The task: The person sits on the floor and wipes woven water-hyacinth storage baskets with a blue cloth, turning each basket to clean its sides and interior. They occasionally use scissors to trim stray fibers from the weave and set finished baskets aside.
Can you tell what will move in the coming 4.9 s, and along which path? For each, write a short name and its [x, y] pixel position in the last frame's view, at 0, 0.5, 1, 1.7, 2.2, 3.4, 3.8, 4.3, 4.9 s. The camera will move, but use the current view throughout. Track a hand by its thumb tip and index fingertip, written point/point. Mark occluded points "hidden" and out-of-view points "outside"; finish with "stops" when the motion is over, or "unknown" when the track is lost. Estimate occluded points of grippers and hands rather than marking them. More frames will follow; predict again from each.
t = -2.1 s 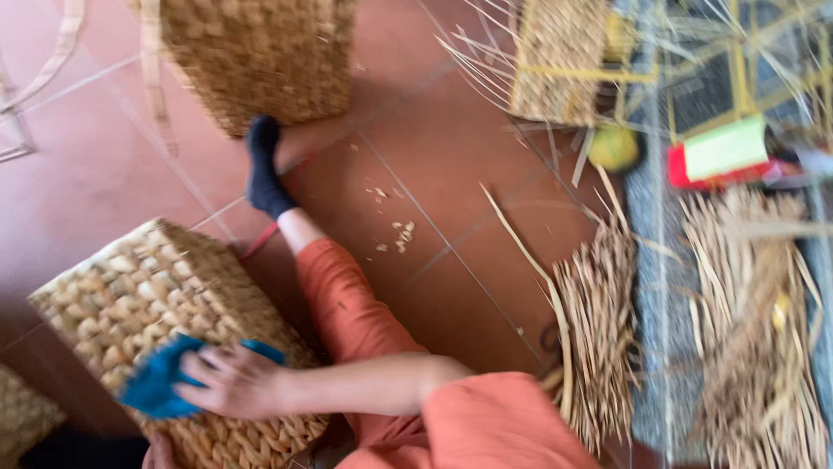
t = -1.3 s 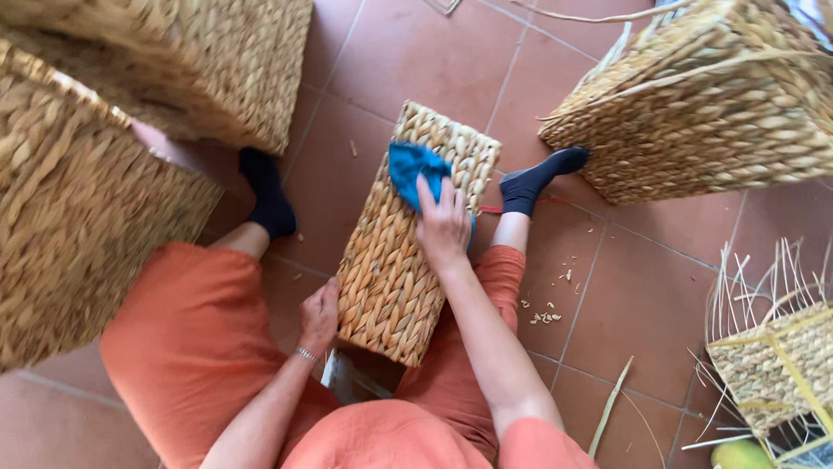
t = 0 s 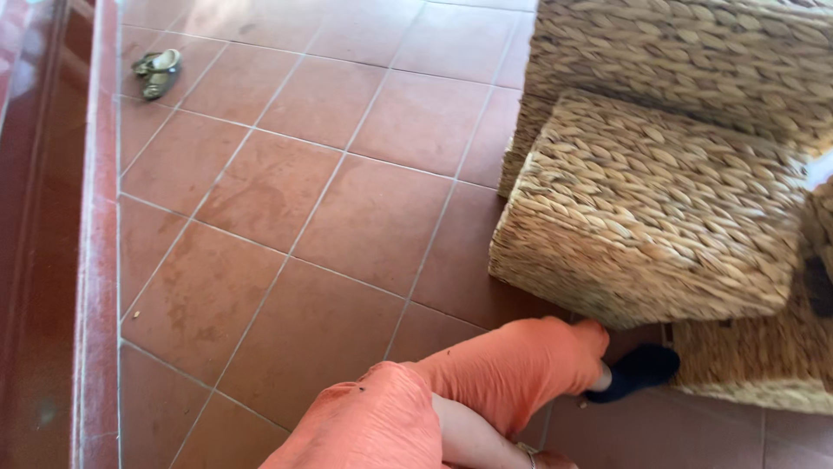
left hand: [629, 375]/[632, 382] [642, 316]/[644, 326] [641, 420]/[641, 428] outside [524, 465]/[513, 463] outside outside outside outside

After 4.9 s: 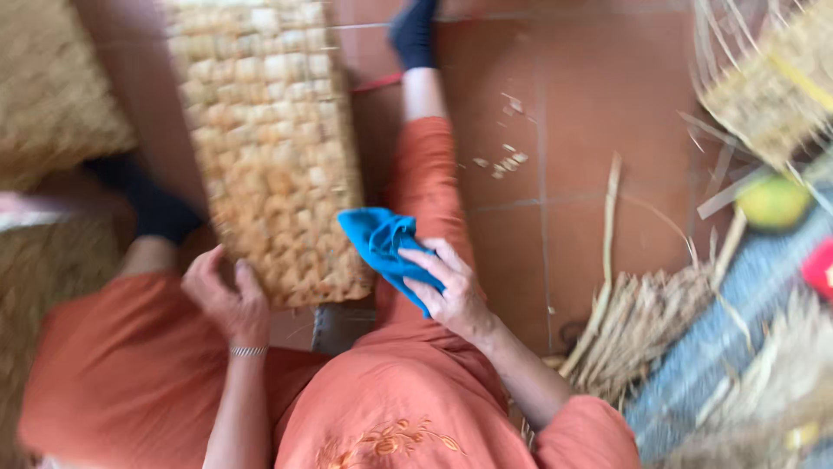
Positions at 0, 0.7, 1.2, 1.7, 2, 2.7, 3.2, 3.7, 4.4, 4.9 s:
small rectangular woven basket: [271, 150] [296, 185] [276, 168] [281, 165] [285, 152] [281, 143] [289, 145] [289, 147] [294, 139] [286, 140]
blue cloth: [388, 250] [482, 232] [482, 232] [482, 232] [482, 232] [482, 232] [482, 232] [482, 232] [482, 232] [484, 214]
black metal scissors: hidden [567, 342] [567, 342] [550, 341] [564, 340] [418, 280] [393, 256] [387, 249] [542, 263] [534, 271]
left hand: [241, 264]/[222, 253] [274, 249]/[268, 252] [246, 231]/[237, 232] [267, 227]/[257, 229] [299, 233]/[290, 231] [332, 213]/[326, 215] [337, 213]/[332, 217] [337, 217]/[332, 220] [217, 187]/[208, 180] [217, 183]/[232, 185]
right hand: [411, 280]/[407, 254] [534, 301]/[544, 298] [559, 347]/[570, 353] [536, 347]/[558, 347] [557, 339]/[559, 338] [430, 268]/[391, 265] [400, 230]/[369, 263] [388, 219]/[369, 254] [532, 248]/[545, 247] [484, 211]/[508, 196]

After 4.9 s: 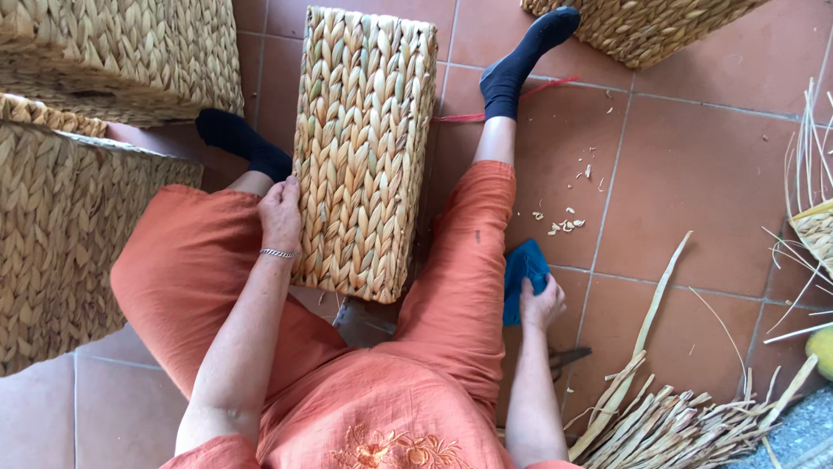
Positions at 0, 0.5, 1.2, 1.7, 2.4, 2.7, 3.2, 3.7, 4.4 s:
small rectangular woven basket: [362, 154] [330, 154] [387, 140] [377, 153] [353, 163] [381, 145] [394, 122] [383, 111] [396, 112]
black metal scissors: [565, 360] [565, 360] [565, 360] [561, 358] [556, 356] [561, 343] [485, 181] [260, 159] [260, 173]
left hand: [292, 173]/[304, 179] [237, 165]/[234, 161] [291, 168]/[299, 164] [315, 197]/[307, 186] [313, 218]/[304, 197] [310, 192]/[305, 181] [306, 109]/[315, 107] [318, 124]/[325, 134] [337, 159]/[338, 163]
right hand: [525, 274]/[554, 266] [450, 198]/[467, 182] [458, 186]/[467, 172] [570, 244]/[577, 238] [531, 341]/[552, 353] [552, 325]/[558, 327] [556, 191]/[535, 181] [364, 148]/[348, 179] [357, 166]/[349, 193]

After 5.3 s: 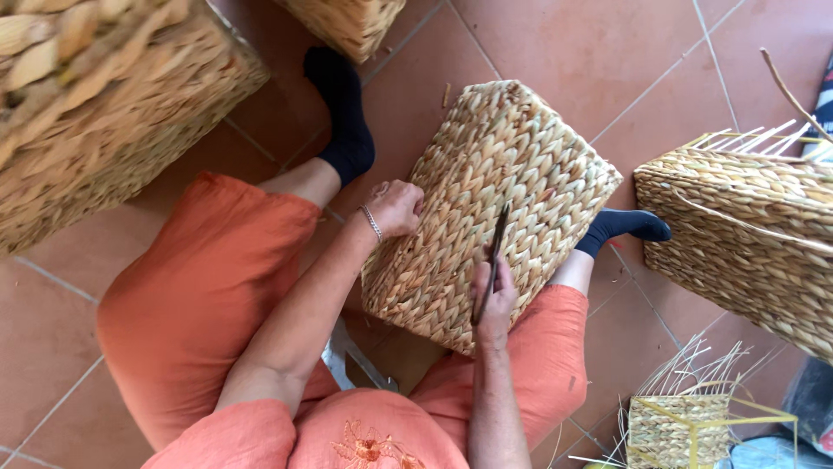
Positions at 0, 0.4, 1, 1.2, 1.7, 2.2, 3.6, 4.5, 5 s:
small rectangular woven basket: [484, 215] [486, 223] [480, 225] [480, 226] [481, 223] [486, 237] [514, 280] [542, 286] [542, 294]
black metal scissors: [491, 264] [522, 240] [509, 211] [501, 208] [579, 246] [588, 257] [577, 359] [589, 364] outside
left hand: [416, 212]/[417, 211] [489, 178]/[492, 166] [482, 159]/[494, 152] [488, 155]/[498, 151] [417, 110]/[425, 90] [476, 146]/[446, 129] [401, 349]/[395, 297] [416, 368]/[405, 323] [397, 350]/[403, 347]
right hand: [484, 262]/[484, 248] [501, 241]/[541, 220] [488, 221]/[521, 187] [483, 212]/[515, 181] [572, 234]/[584, 230] [596, 249]/[592, 236] [594, 362]/[583, 335] [598, 365]/[604, 340] outside/[514, 414]

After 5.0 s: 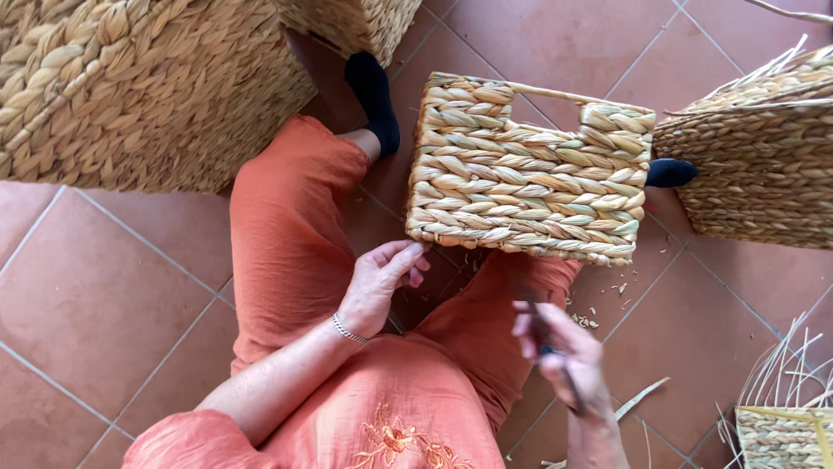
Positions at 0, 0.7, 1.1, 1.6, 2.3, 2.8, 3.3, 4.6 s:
small rectangular woven basket: [531, 172] [524, 168] [525, 168] [525, 163] [529, 178] [513, 187] [505, 191] [462, 192]
blue cloth: [552, 362] [552, 362] [552, 362] [552, 362] [552, 362] [552, 362] [552, 362] [525, 369]
black metal scissors: [549, 349] [470, 294] [460, 289] [450, 285] [490, 344] [501, 358] [572, 351] [519, 430]
left hand: [413, 251]/[420, 255] [408, 253]/[411, 257] [410, 253]/[413, 257] [402, 254]/[406, 265] [412, 245]/[410, 226] [396, 251]/[404, 243] [394, 245]/[394, 230] [359, 215]/[350, 174]
right hand: [553, 355]/[529, 301] [454, 301]/[446, 270] [444, 296]/[441, 256] [435, 300]/[438, 265] [473, 349]/[472, 311] [487, 365]/[481, 320] [555, 340]/[575, 330] [512, 360]/[536, 373]

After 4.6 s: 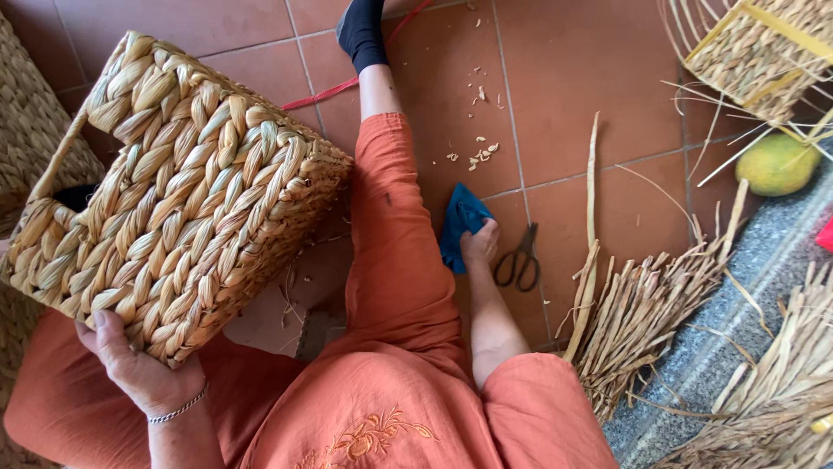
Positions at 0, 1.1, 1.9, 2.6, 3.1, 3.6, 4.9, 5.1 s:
small rectangular woven basket: [176, 195] [139, 233] [139, 233] [187, 195] [213, 174] [201, 199] [199, 207] [212, 206]
blue cloth: [462, 224] [318, 285] [157, 335] [107, 285] [78, 256] outside [75, 83] [186, 75]
left hand: [101, 321]/[78, 294] [344, 287]/[320, 235] [292, 318]/[248, 289] unknown
right hand: [465, 221]/[492, 208] [340, 256]/[340, 223] [264, 292]/[269, 210] [167, 249]/[165, 232] [189, 253]/[175, 230] [211, 92]/[195, 59] [271, 78]/[276, 56] [299, 62]/[302, 36]

